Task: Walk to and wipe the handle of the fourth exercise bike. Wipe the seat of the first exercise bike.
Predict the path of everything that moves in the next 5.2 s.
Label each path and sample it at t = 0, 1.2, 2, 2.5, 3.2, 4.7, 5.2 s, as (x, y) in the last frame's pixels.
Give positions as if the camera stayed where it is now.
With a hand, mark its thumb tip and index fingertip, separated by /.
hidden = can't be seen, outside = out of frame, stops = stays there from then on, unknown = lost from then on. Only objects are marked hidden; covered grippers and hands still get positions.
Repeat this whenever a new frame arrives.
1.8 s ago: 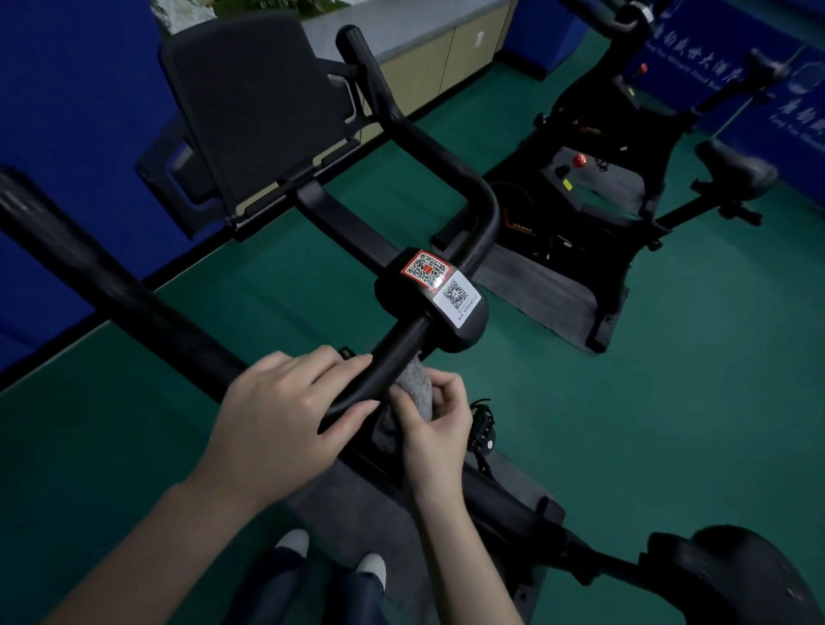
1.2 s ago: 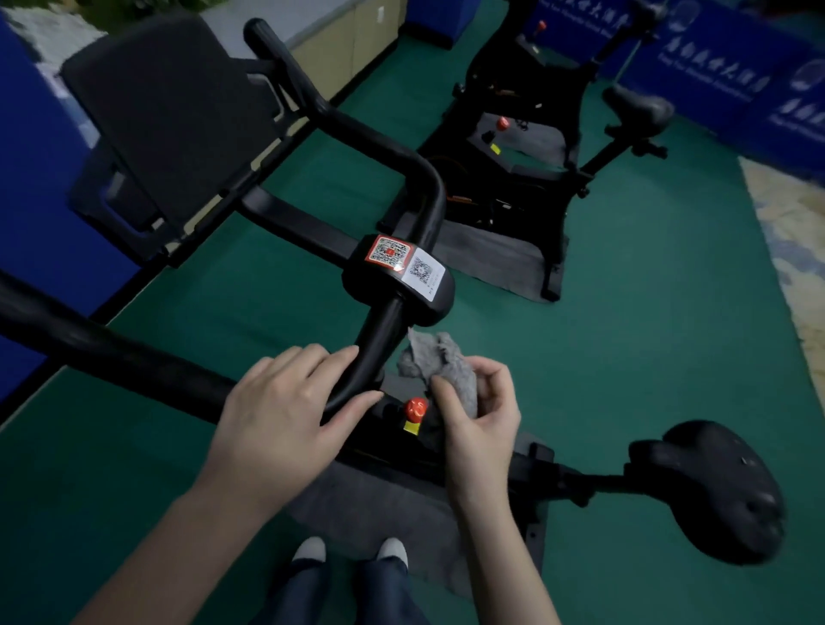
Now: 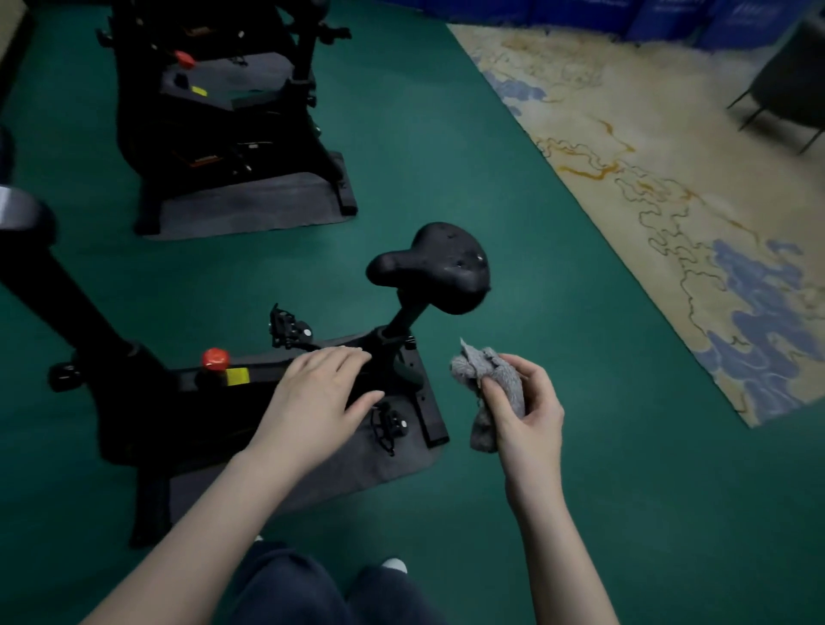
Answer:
grey cleaning cloth: (491, 387) (559, 238) (608, 202) (549, 191) (442, 211) (383, 284) (395, 285)
left hand: (384, 389)/(371, 348) (475, 293)/(446, 275) (556, 260)/(511, 259) (507, 261)/(469, 274) (454, 266)/(429, 287) (452, 266)/(430, 279) (445, 265)/(426, 279)
right hand: (485, 380)/(493, 362) (553, 237)/(553, 223) (603, 203)/(599, 193) (547, 191)/(537, 183) (445, 213)/(434, 212) (386, 284)/(380, 292) (402, 284)/(394, 291)

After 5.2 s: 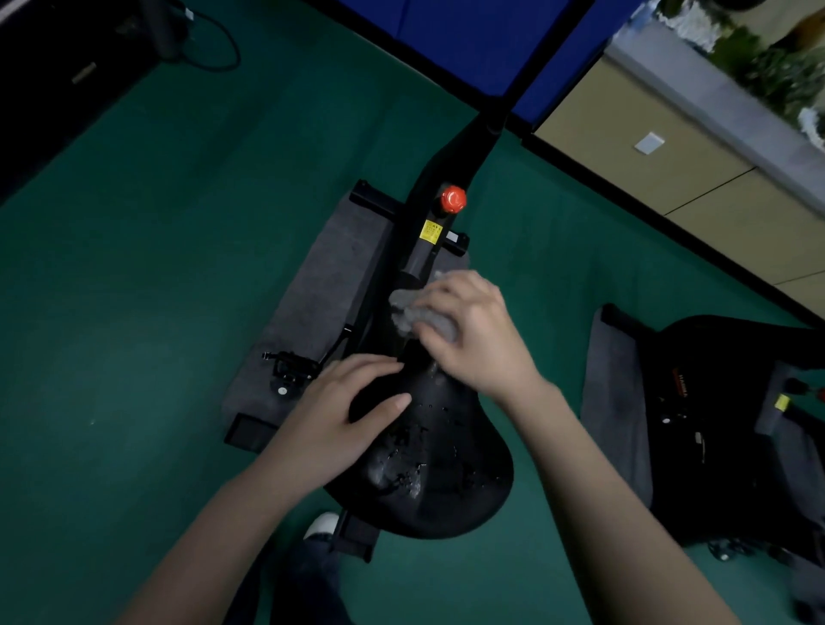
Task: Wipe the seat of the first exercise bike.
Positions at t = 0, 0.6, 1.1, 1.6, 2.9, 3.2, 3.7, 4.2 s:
grey cleaning cloth: (425, 313) (484, 373) (498, 434) (504, 445) (394, 444) (413, 417) (339, 407) (350, 396)
left hand: (409, 395)/(408, 365) (406, 408)/(405, 370) (391, 468)/(374, 389) (394, 514)/(373, 397) (356, 528)/(348, 394) (355, 527)/(346, 392) (354, 523)/(341, 393) (358, 527)/(338, 389)
right hand: (422, 323)/(417, 306) (479, 366)/(476, 363) (493, 429)/(480, 401) (502, 444)/(490, 418) (392, 483)/(396, 444) (390, 434)/(416, 405) (343, 424)/(341, 395) (356, 407)/(354, 386)

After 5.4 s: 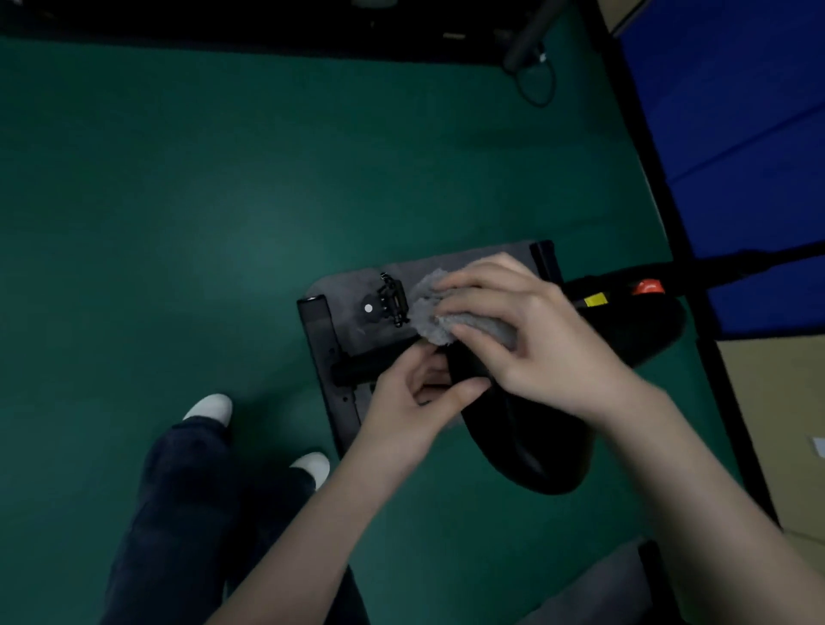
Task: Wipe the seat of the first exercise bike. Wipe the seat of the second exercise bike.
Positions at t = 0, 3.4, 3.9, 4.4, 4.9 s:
grey cleaning cloth: (451, 316) (439, 338) (487, 451) outside hidden
left hand: (488, 389)/(472, 341) (442, 304)/(488, 270) (446, 311)/(490, 287) outside unknown
right hand: (453, 319)/(437, 308) (426, 320)/(446, 338) (469, 434)/(520, 457) outside unknown

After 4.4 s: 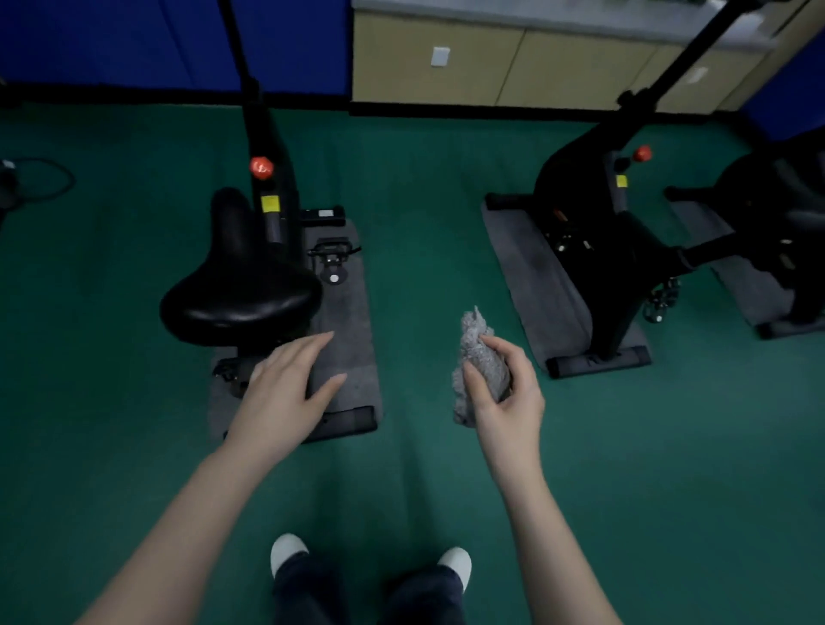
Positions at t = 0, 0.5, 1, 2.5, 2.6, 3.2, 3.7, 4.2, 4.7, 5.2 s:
grey cleaning cloth: (478, 366) outside outside outside outside outside (792, 206) (764, 215) (774, 216) (762, 204)
left hand: (342, 373)/(329, 329) (689, 428)/(658, 376) (804, 380)/(779, 339) outside outside (822, 229)/(770, 209) outside/(775, 214) outside/(771, 220) outside/(773, 221) outside/(773, 208)
right hand: (467, 368)/(476, 339) outside outside outside outside outside (803, 206)/(783, 201) (768, 210)/(752, 214) (778, 214)/(762, 216) (764, 200)/(754, 206)

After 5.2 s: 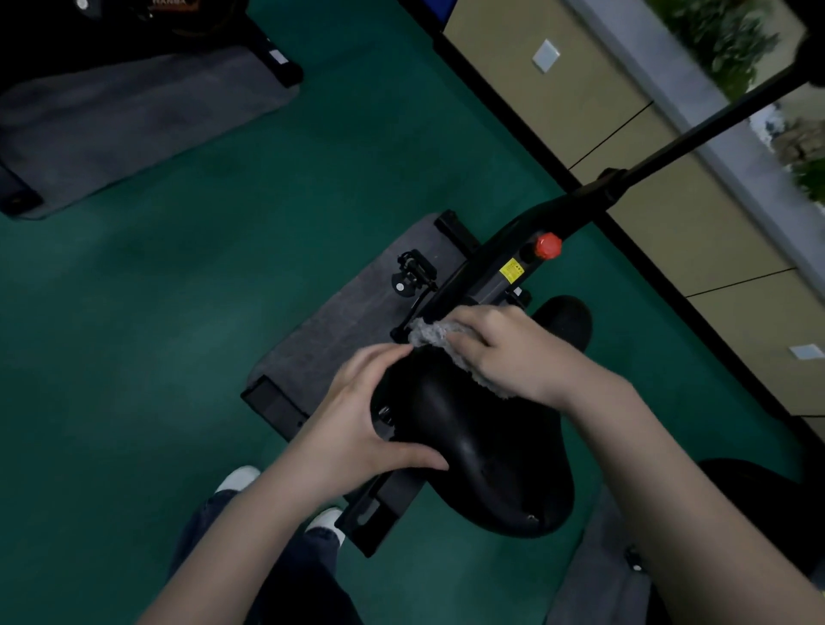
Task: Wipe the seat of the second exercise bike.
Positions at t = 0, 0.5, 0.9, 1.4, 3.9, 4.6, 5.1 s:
grey cleaning cloth: (451, 343) (511, 337) (536, 318) (589, 339) (575, 495) (539, 473) (507, 453)
left hand: (449, 467)/(423, 344) (488, 362)/(486, 347) (482, 363)/(501, 350) (484, 362)/(502, 351) (469, 430)/(465, 349) (407, 454)/(456, 346) (409, 447)/(453, 342)
right hand: (452, 332)/(445, 336) (521, 354)/(513, 332) (544, 348)/(535, 321) (589, 325)/(583, 304) (557, 492)/(595, 469) unknown

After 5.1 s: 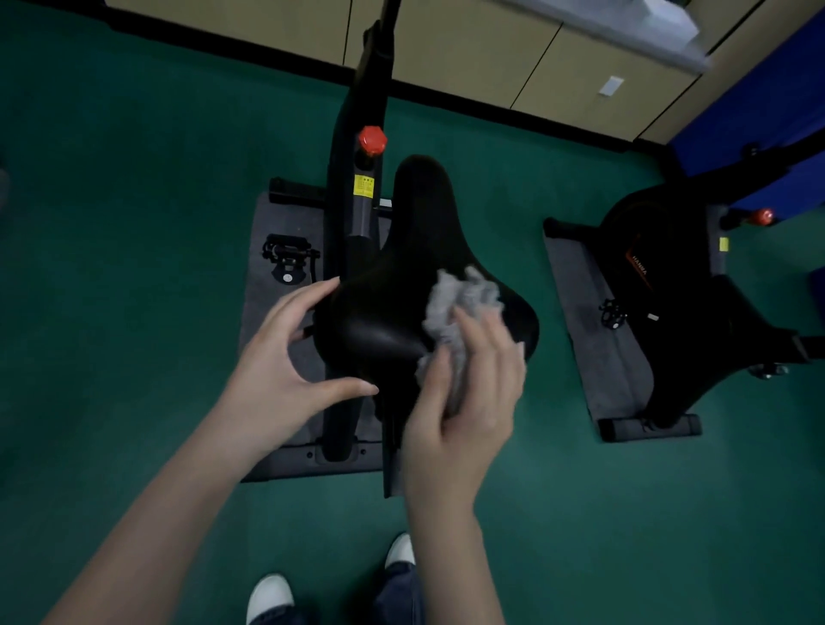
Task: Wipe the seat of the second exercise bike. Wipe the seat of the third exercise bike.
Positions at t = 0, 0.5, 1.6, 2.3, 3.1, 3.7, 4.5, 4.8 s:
grey cleaning cloth: (458, 322) (396, 325) (522, 339) (757, 491) outside outside outside outside
left hand: (380, 389)/(346, 276) (381, 394)/(334, 289) (383, 396)/(317, 308) (492, 445)/(459, 352) outside outside outside outside
right hand: (450, 353)/(456, 313) (389, 367)/(386, 323) (518, 348)/(534, 316) (740, 509)/(749, 457) outside outside outside outside

